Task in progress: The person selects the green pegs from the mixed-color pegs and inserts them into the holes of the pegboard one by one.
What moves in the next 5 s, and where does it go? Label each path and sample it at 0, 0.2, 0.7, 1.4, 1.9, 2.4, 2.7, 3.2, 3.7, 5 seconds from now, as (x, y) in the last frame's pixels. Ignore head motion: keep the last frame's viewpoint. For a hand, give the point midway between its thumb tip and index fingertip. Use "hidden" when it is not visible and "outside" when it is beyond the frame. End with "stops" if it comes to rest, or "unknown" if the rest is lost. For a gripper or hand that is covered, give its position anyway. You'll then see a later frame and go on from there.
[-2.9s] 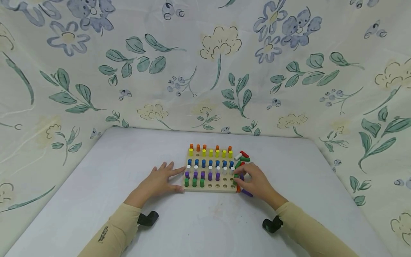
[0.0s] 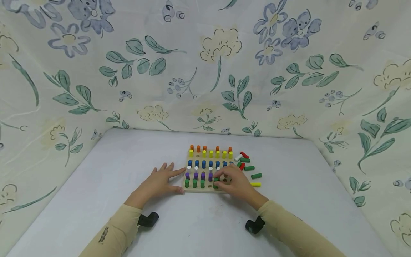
right hand: (204, 179) (202, 180) (200, 180) (199, 182) (199, 182) (201, 182) (202, 182) (206, 181) (212, 181) (224, 177)

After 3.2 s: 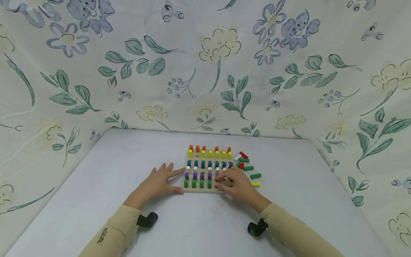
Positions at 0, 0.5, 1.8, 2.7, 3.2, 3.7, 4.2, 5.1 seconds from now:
right hand: (205, 181) (211, 181) (223, 177) (234, 175) (238, 174) (242, 172) (243, 173) (240, 168)

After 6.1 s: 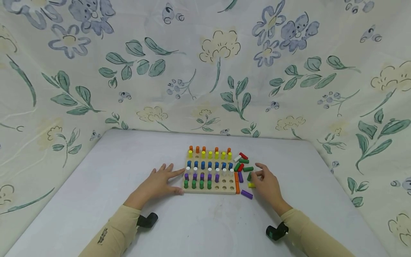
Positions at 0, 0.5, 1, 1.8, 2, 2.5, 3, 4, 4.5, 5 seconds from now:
green peg: (251, 177) (252, 174) (251, 175) (249, 175) (248, 175) (245, 176) (242, 176) (232, 180) (227, 181) (221, 183)
right hand: (242, 168) (238, 170) (238, 174) (235, 175) (234, 175) (231, 176) (228, 177) (219, 181) (214, 181) (208, 182)

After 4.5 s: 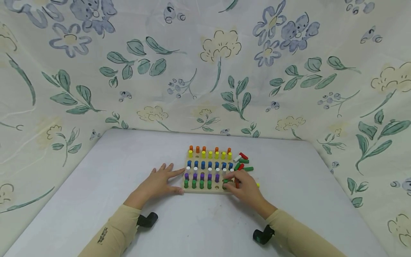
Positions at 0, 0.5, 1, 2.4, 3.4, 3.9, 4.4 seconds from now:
green peg: (227, 181) (220, 182) (218, 184) stops
right hand: (214, 181) (208, 182) (207, 182) (211, 182) (220, 179) (224, 177) (227, 173)

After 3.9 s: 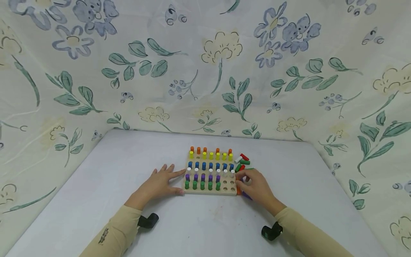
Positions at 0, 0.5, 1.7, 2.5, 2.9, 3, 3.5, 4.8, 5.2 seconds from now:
right hand: (225, 178) (227, 174) (229, 167) stops

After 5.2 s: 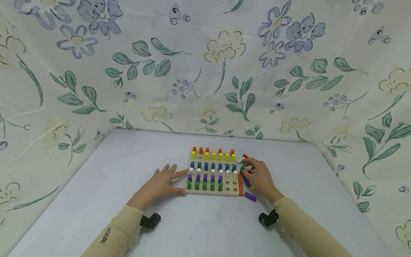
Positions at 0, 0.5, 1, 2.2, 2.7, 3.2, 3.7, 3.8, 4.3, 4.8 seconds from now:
green peg: (243, 168) (243, 168) (243, 168) (242, 171) (241, 173) (240, 174) (236, 179) (235, 180) (230, 184) (229, 186)
right hand: (231, 165) (231, 167) (231, 167) (231, 170) (229, 171) (228, 173) (224, 175) (224, 176) (219, 180) (218, 182)

